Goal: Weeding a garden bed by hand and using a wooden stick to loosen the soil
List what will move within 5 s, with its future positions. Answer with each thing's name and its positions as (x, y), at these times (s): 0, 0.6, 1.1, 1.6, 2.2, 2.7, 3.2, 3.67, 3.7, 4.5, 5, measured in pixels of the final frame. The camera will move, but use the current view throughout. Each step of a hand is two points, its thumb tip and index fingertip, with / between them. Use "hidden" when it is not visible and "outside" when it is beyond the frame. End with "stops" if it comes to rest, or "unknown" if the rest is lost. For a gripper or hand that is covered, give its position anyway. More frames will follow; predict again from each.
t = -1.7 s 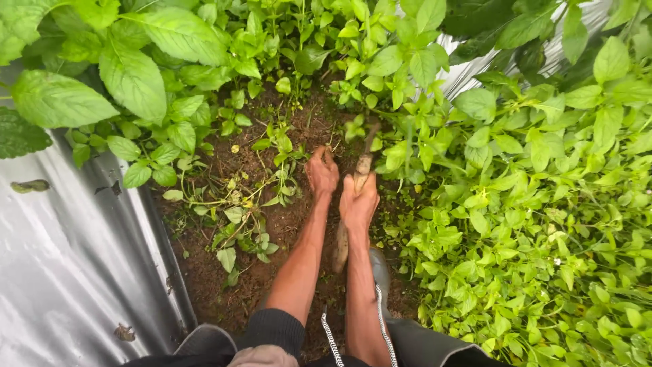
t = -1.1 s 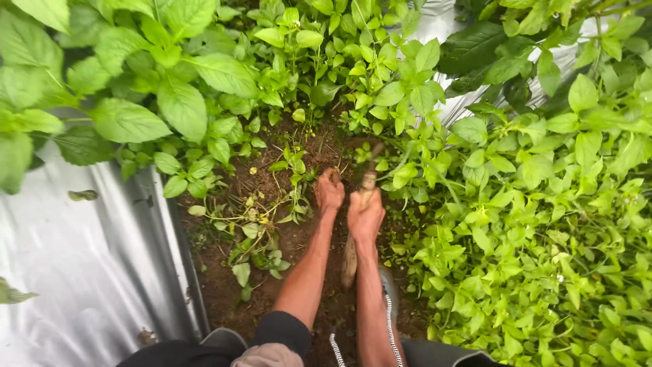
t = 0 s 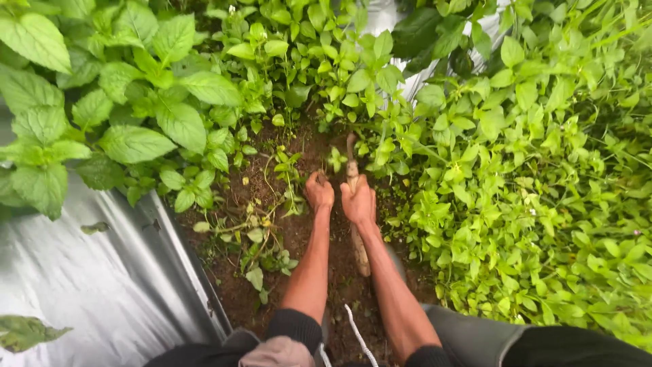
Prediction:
wooden-handled hand hoe: (352, 185) (351, 208) (368, 205) (335, 203) (318, 221) (328, 201) (331, 198) (336, 196) (335, 197) (334, 185) (339, 178)
left hand: (320, 174)/(327, 176) (321, 176)/(325, 184) (317, 179)/(325, 189) (274, 203)/(280, 205) (280, 188)/(257, 185) (289, 181)/(275, 169) (285, 215)/(284, 213) (312, 202)/(312, 208) (313, 202)/(310, 203) (313, 143)/(311, 139) (308, 135)/(307, 126)
right hand: (346, 185)/(351, 184) (345, 206)/(347, 207) (359, 198)/(360, 202) (329, 189)/(328, 198) (311, 213)/(311, 220) (320, 195)/(321, 204) (322, 185)/(324, 193) (331, 181)/(333, 188) (332, 182)/(334, 188) (329, 179)/(326, 186) (336, 173)/(334, 178)

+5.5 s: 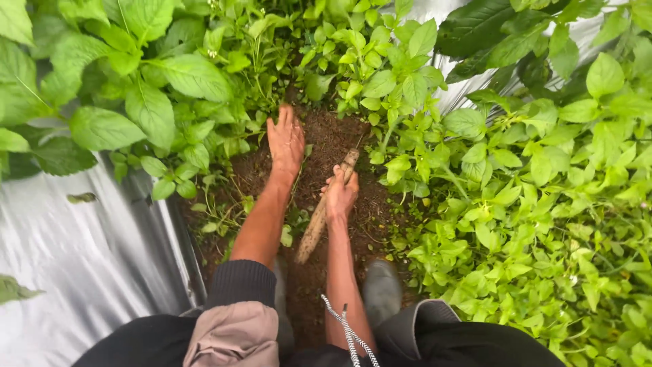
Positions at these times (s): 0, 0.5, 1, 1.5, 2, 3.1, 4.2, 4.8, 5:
wooden-handled hand hoe: (341, 177) (344, 182) (327, 189) (336, 185) (327, 189) (325, 170) (326, 153) (321, 152) (311, 151)
left hand: (295, 132)/(291, 120) (292, 129)/(280, 131) (290, 135)/(288, 139) (290, 135)/(290, 140) (291, 137)/(292, 143) (285, 138)/(291, 141) (289, 137)/(296, 139) (288, 142)/(295, 144) (289, 144)/(297, 147)
right hand: (338, 169)/(336, 174) (340, 176)/(340, 180) (324, 180)/(322, 188) (334, 178)/(330, 178) (323, 181)/(322, 185) (324, 162)/(321, 167) (319, 138)/(317, 151) (312, 141)/(309, 155) (302, 143)/(302, 156)

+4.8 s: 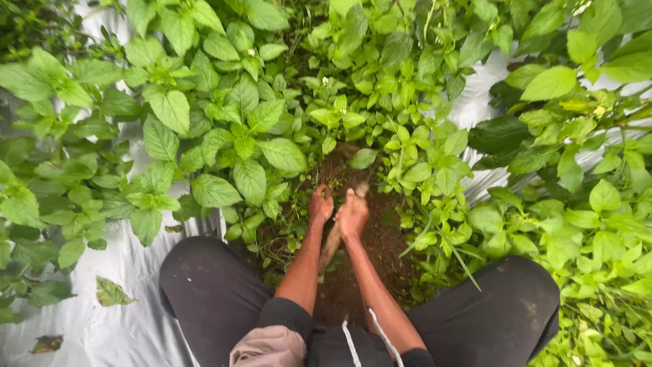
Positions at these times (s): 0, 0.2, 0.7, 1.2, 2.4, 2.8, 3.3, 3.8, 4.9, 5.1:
wooden-handled hand hoe: (352, 204) (344, 203) (351, 221) (362, 227) (356, 231) (367, 231) (353, 228) (365, 227) (369, 239) (355, 238)
left hand: (324, 188)/(329, 190) (325, 190)/(331, 193) (326, 192)/(330, 197) (328, 196)/(330, 203) (327, 201)/(330, 207) (325, 198)/(327, 202) (326, 201)/(330, 202) (328, 201)/(333, 206) (320, 205)/(323, 208) (325, 209)/(324, 208)
right hand: (346, 194)/(342, 206) (338, 195)/(336, 206) (353, 207)/(349, 215) (356, 216)/(351, 221) (358, 223)/(355, 225) (361, 220)/(360, 228) (345, 226)/(348, 231) (357, 222)/(359, 223) (360, 228)/(361, 229) (346, 233)/(350, 231)

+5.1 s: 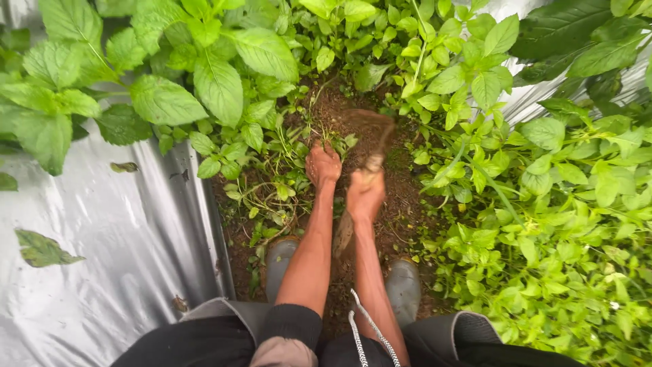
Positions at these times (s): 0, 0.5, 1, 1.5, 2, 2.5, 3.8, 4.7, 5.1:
wooden-handled hand hoe: (368, 177) (374, 168) (375, 175) (364, 175) (362, 175) (367, 174) (374, 169) (376, 191) (381, 192)
bunch of pulled weeds: (275, 188) (275, 188) (275, 188) (275, 188) (275, 188) (275, 188) (265, 183) (274, 170) (265, 181)
left hand: (329, 146)/(327, 146) (327, 144)/(326, 146) (330, 143)/(326, 143) (328, 147)/(324, 147) (328, 145)/(323, 144) (329, 145)/(332, 149) (281, 166)/(280, 170) (304, 179)/(298, 179) (294, 175)/(256, 152)
right hand: (357, 171)/(361, 169) (364, 166)/(370, 162) (366, 170)/(370, 168) (357, 176)/(361, 175) (353, 175)/(358, 177) (359, 169)/(365, 168) (364, 165)/(365, 164) (367, 183)/(368, 185) (372, 182)/(372, 187)

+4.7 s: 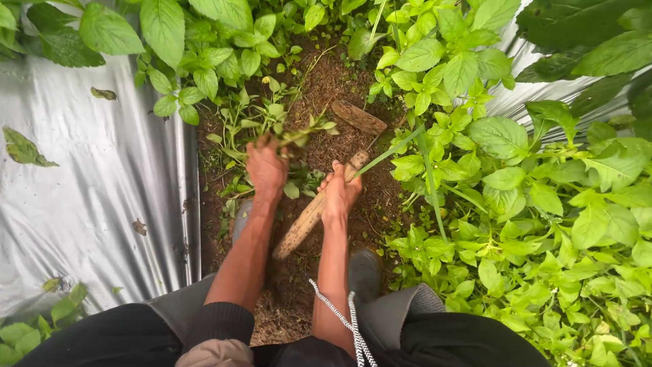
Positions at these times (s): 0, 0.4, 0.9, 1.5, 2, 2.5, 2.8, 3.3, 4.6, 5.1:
wooden-handled hand hoe: (344, 175) (348, 177) (360, 160) (344, 121) (336, 99) (336, 108) (337, 108) (335, 109) (308, 136) (309, 128)
bunch of pulled weeds: (255, 133) (245, 141) (245, 141) (245, 141) (245, 141) (245, 141) (245, 141) (238, 154) (256, 168) (262, 166)
left hand: (283, 148)/(278, 146) (270, 141)/(229, 109) (305, 96)/(297, 73) (299, 99)/(305, 101) (298, 98)/(307, 99) (297, 99)/(303, 100) (293, 106)/(302, 108) (278, 122)/(281, 123) (288, 160)/(284, 153) (292, 169)/(290, 161)
right hand: (337, 164)/(338, 167) (340, 164)/(340, 170) (353, 147)/(351, 155) (336, 106)/(335, 114) (333, 88)/(338, 93) (332, 94)/(336, 96) (336, 95)/(339, 95) (329, 92)/(328, 102) (304, 118)/(303, 131) (299, 113)/(298, 125)

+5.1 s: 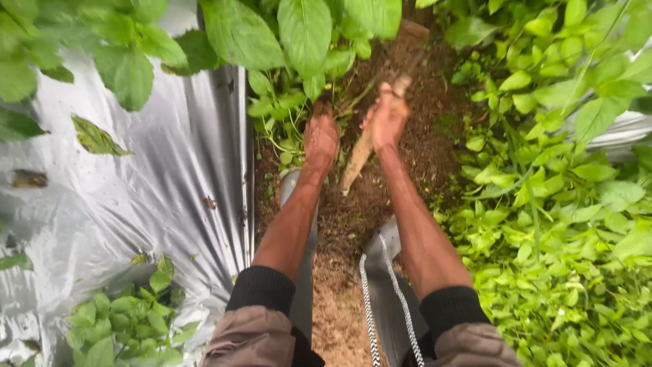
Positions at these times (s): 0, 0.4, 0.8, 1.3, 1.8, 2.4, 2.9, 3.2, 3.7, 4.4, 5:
wooden-handled hand hoe: (387, 108) (388, 186) (438, 250) (438, 221) (389, 155) (357, 227) (386, 293) outside outside outside outside
bunch of pulled weeds: (304, 122) (305, 164) (321, 207) (328, 189) (327, 162) (329, 186) (364, 215) (422, 301) outside outside outside
left hand: (336, 129)/(333, 119) (336, 182)/(328, 167) (346, 205)/(330, 199) (305, 177)/(304, 179) (342, 177)/(302, 126) (323, 188)/(313, 158) (361, 227)/(338, 186) (408, 272)/(345, 241) outside/(482, 358) outside outside
right hand: (380, 92)/(373, 102) (381, 162)/(378, 179) (433, 223)/(426, 242) (436, 195)/(431, 208) (386, 139)/(387, 138) (354, 209)/(350, 217) (390, 266)/(383, 274) (433, 359)/outside outside outside outside

